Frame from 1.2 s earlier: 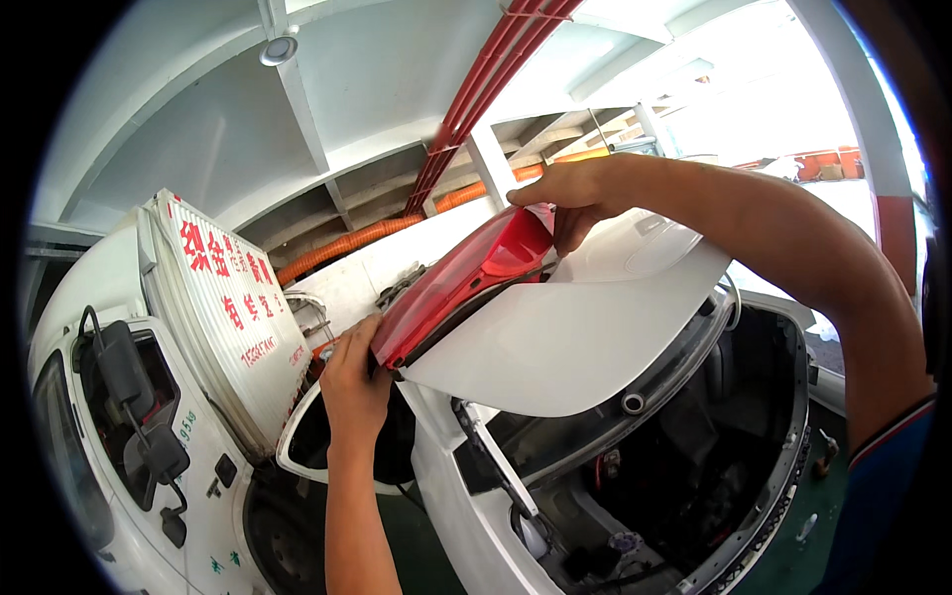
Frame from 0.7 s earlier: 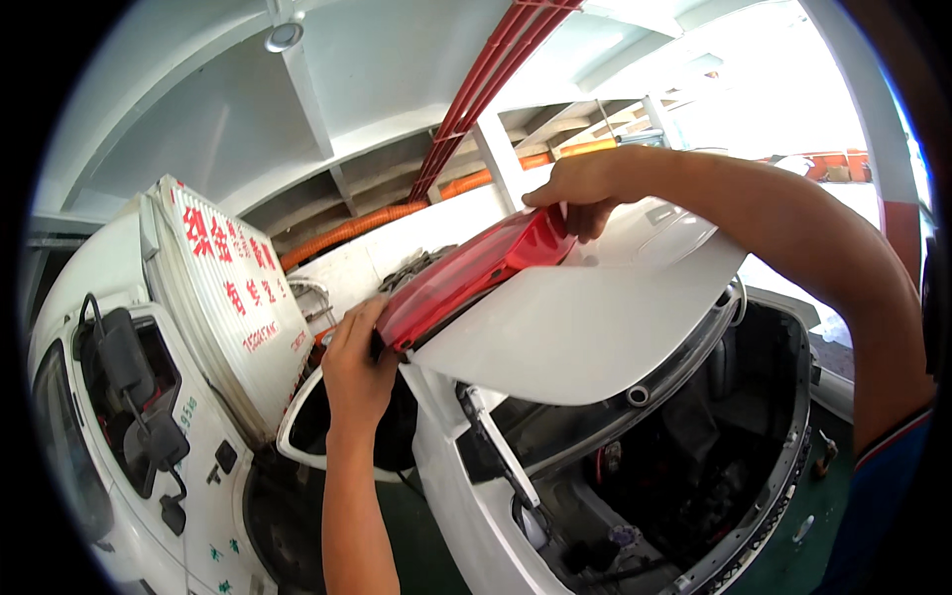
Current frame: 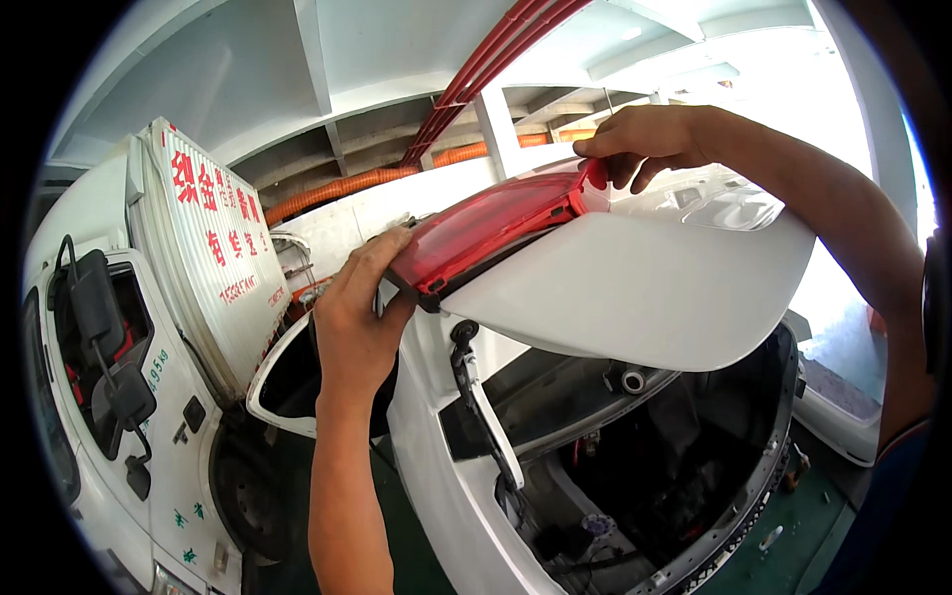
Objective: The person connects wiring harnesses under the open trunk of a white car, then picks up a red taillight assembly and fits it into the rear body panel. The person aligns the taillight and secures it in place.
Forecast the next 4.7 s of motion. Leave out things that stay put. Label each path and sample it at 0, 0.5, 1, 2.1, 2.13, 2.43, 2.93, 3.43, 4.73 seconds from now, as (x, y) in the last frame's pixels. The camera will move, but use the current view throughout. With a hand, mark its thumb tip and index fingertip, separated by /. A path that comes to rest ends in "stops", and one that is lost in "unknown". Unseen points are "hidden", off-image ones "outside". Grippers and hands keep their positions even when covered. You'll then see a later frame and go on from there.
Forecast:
red taillight assembly: (498, 226) (490, 221) (447, 183) (448, 144) (448, 144) (462, 154) (463, 155) (456, 166) (460, 174)
left hand: (408, 288)/(405, 229) (402, 292)/(394, 233) (393, 271)/(378, 234) (359, 270)/(346, 269) (360, 271)/(347, 270) (367, 284)/(361, 273) (370, 276)/(361, 264) (383, 257)/(373, 216) (388, 252)/(377, 208)
right hand: (574, 143)/(596, 170) (588, 147)/(585, 146) (572, 156)/(566, 119) (509, 175)/(517, 137) (509, 175)/(516, 137) (503, 172)/(510, 135) (505, 158)/(514, 127) (555, 146)/(562, 118) (589, 135)/(553, 118)

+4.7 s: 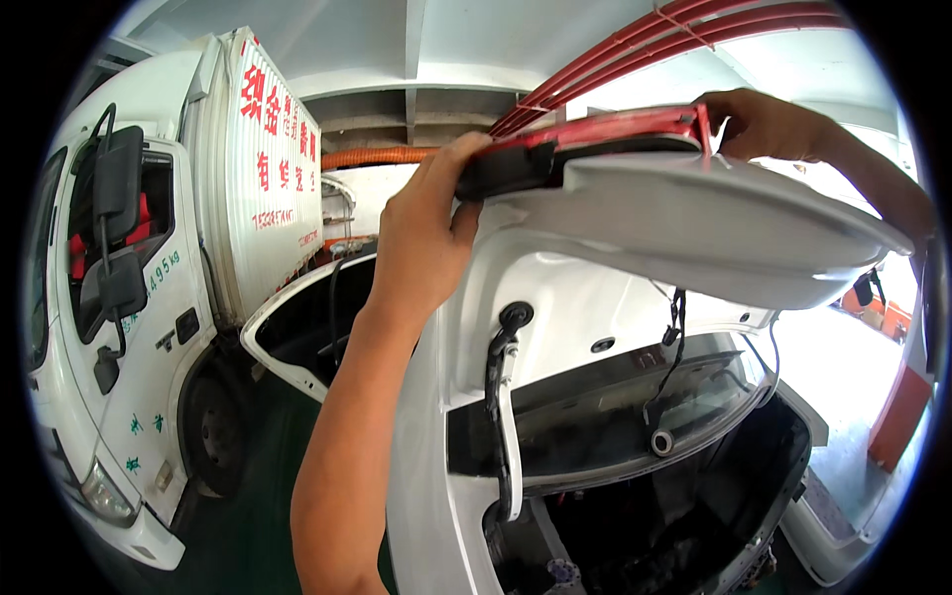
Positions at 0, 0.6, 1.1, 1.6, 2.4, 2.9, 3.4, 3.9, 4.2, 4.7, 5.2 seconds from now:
red taillight assembly: (588, 141) (624, 201) (708, 377) (746, 514) (722, 505) (728, 507) (736, 487) (763, 510) (749, 516) (748, 508) (749, 493)
white trunk lid: (692, 238) (770, 335) (798, 478) (797, 550) (738, 581) (729, 587) (771, 540) (779, 553) (756, 567) (761, 566) (776, 548)
left hand: (469, 203)/(478, 139) (468, 228)/(486, 163) (546, 410)/(530, 345) outside/(522, 499) outside/(482, 528) outside/(495, 527) outside/(523, 522) outside/(550, 526) (585, 586)/(531, 523) outside/(530, 528) outside/(508, 523)
right hand: (730, 156)/(692, 125) (755, 220)/(729, 152) (807, 377)/(810, 268) (810, 467)/(850, 370) (821, 449)/(817, 410) (849, 428)/(817, 428) (842, 405)/(799, 422) (888, 426)/(834, 416) (884, 433)/(828, 420) (876, 429)/(825, 426) (873, 428)/(818, 423)

